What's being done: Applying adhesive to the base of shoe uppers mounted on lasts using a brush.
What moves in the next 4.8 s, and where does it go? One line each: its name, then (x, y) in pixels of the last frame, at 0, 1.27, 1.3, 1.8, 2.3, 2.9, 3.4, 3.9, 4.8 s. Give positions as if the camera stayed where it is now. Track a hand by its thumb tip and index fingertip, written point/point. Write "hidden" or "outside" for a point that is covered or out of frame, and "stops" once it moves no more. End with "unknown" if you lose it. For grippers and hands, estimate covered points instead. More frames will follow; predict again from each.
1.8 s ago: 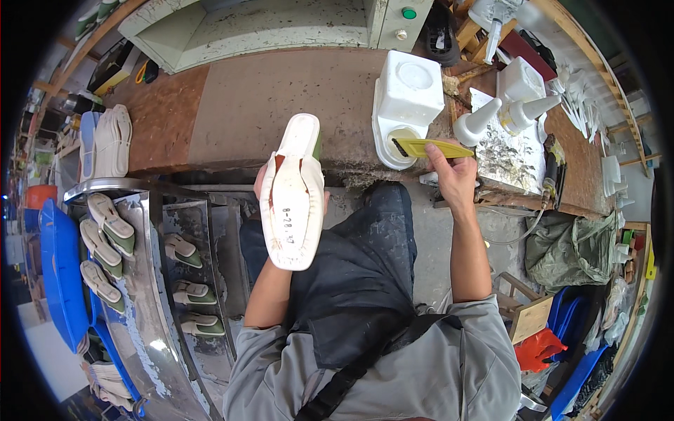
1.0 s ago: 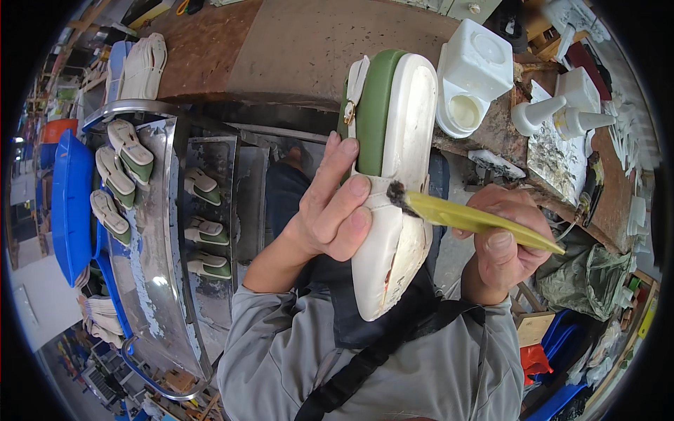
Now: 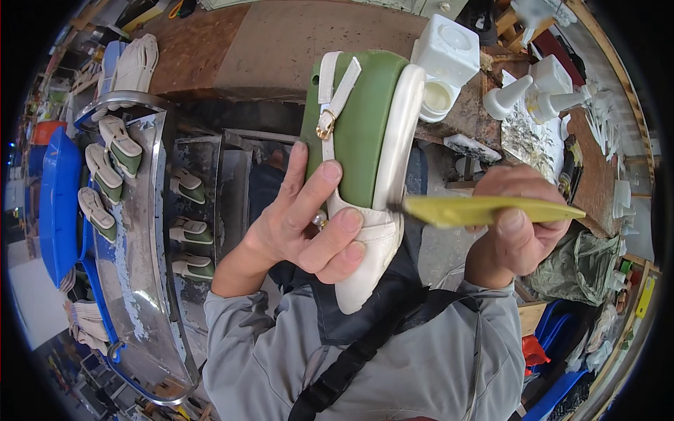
white shoe upper on green last: (365, 177) (368, 177) (368, 176) (362, 176) (366, 181) (363, 174) (346, 127) (355, 110) (366, 135)
yellow glue brush: (484, 210) (488, 225) (491, 218) (477, 237) (489, 221) (453, 220) (480, 109) (453, 112) (447, 149)
left hand: (354, 216)/(360, 241) (361, 211)/(370, 239) (360, 211)/(370, 237) (355, 210)/(364, 232) (360, 217)/(366, 248) (341, 186)/(337, 191) (356, 120)/(328, 89) (344, 99)/(338, 79) (369, 139)/(332, 108)
right hand: (499, 220)/(498, 197) (501, 241)/(501, 208) (499, 230)/(499, 198) (481, 253)/(485, 221) (509, 233)/(497, 201) (455, 239)/(459, 215) (484, 108)/(480, 106) (447, 109)/(447, 108) (452, 152)/(454, 139)

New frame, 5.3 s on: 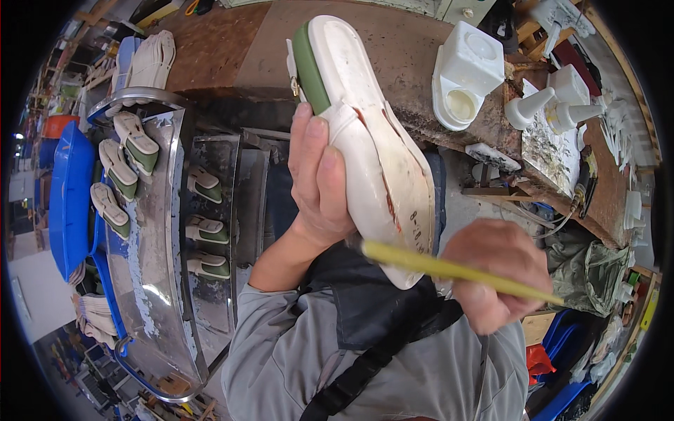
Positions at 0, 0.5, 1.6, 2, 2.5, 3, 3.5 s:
white shoe upper on green last: (369, 153) (382, 173) (404, 200) (407, 215) (407, 237) (409, 246) (404, 235)
yellow glue brush: (455, 270) (477, 201) (477, 285) (469, 299) (463, 303) (460, 301) (475, 266)
left hand: (382, 155)/(335, 147) (387, 164)/(341, 137) (401, 191)/(383, 126) (408, 213)/(398, 140) (410, 245)/(412, 173) (417, 260)/(437, 206) (410, 247)/(418, 178)
right hand: (459, 259)/(461, 244) (495, 209)/(486, 181) (474, 299)/(484, 274) (465, 310)/(478, 288) (459, 317)/(470, 295) (473, 316)/(466, 297) (483, 273)/(480, 252)

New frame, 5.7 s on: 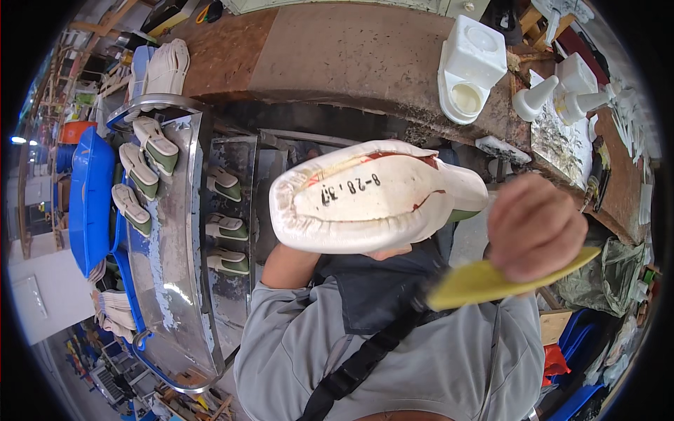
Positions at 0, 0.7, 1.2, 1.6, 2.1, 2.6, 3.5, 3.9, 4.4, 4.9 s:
white shoe upper on green last: (377, 197) (335, 127) (396, 135) (417, 136) (412, 145) (397, 160) (348, 147) (349, 145) (349, 141) (334, 127)
yellow glue brush: (505, 279) (487, 112) (500, 120) (493, 70) (491, 152) (477, 240) (475, 294) (520, 172) (528, 239) (546, 138)
left hand: (319, 152)/(395, 151) (290, 109)/(349, 99) (373, 119)/(391, 114) (393, 151)/(405, 111) (388, 159)/(401, 111) (369, 161)/(379, 110) (282, 141)/(277, 99) (280, 156)/(306, 108) (273, 126)/(309, 115) (269, 117)/(299, 80)
right hand: (503, 244)/(499, 225) (482, 110)/(482, 107) (503, 112)/(497, 113) (492, 71)/(487, 67) (486, 168)/(491, 142) (477, 242)/(480, 222) (490, 297)/(491, 280) (564, 178)/(540, 150) (539, 238)/(520, 224) (561, 140)/(546, 121)

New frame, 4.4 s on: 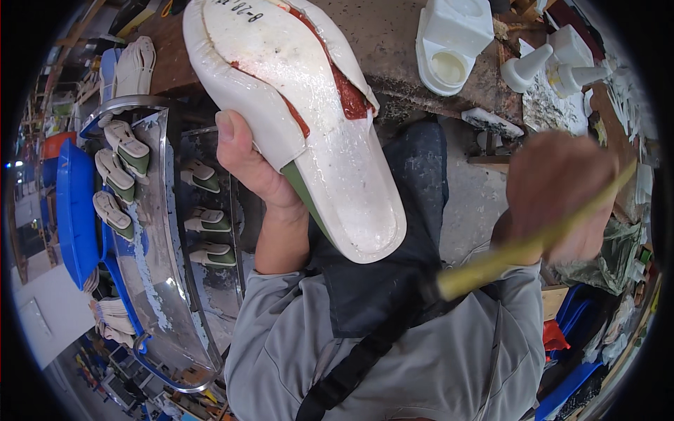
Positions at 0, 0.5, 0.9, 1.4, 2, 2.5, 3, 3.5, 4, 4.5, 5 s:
white shoe upper on green last: (305, 124) (292, 110) (314, 120) (357, 156) (359, 157) (299, 135) (274, 154) (253, 165) (230, 179) (221, 170) (232, 253)
yellow glue brush: (527, 244) (542, 113) (518, 126) (475, 54) (476, 181) (495, 164) (456, 101) (463, 237) (449, 242) (574, 186) (402, 66)
left hand: (217, 119)/(257, 101) (215, 109)/(252, 63) (289, 160)/(313, 85) (347, 231)/(363, 137) (338, 210)/(358, 125) (323, 222)/(294, 96) (250, 243)/(261, 127) unknown
right hand: (541, 245)/(517, 224) (562, 114)/(543, 91) (527, 123)/(518, 121) (504, 52)/(481, 23) (468, 213)/(470, 162) (501, 176)/(501, 141) (477, 90)/(447, 59) (454, 258)/(465, 228) (445, 283)/(445, 254) (580, 204)/(564, 185) (403, 61)/(389, 63)

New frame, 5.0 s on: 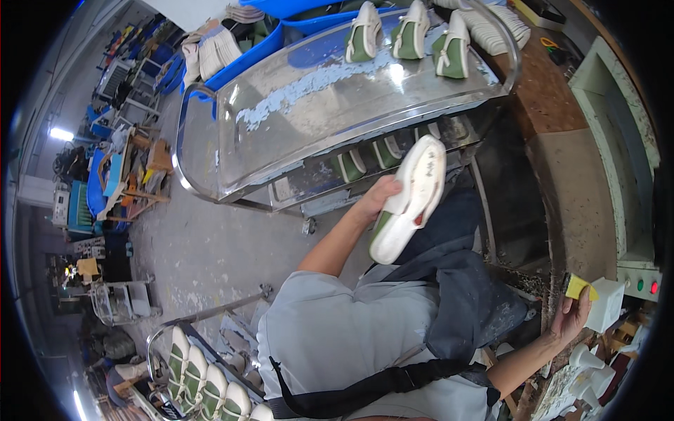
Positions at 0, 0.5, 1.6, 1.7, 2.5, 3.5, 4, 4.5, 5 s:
yellow glue brush: (579, 288) (550, 244) (576, 320) (576, 320) hidden hidden hidden hidden hidden
white plastic glue dispenser: (603, 304) (603, 304) (603, 304) (603, 304) (603, 304) (597, 301) (614, 351) hidden outside
white cone-shaped cap: hidden hidden (586, 361) (588, 362) (573, 327) (572, 297) (586, 363) outside hidden
left hand: (397, 185)/(416, 186) (295, 180)/(286, 175) (479, 287)/(481, 294) (484, 286)/(483, 295) (585, 314)/(598, 300) (586, 285)/(615, 291) (599, 344)/(625, 326) (580, 306)/(594, 283) (579, 309)/(591, 286)
right hand: (587, 292)/(584, 284) (558, 243)/(551, 237) (595, 358)/(593, 371) (595, 358)/(593, 370) (572, 311)/(574, 322) (566, 293)/(571, 302) (589, 354)/(582, 367) outside outside

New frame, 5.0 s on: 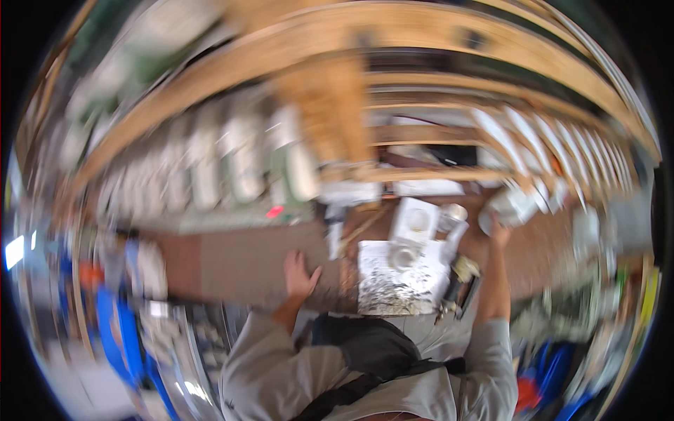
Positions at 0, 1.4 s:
left hand: (319, 269)/(302, 254) (347, 327)/(344, 309)
right hand: (494, 213)/(504, 213) (386, 389)/(388, 387)

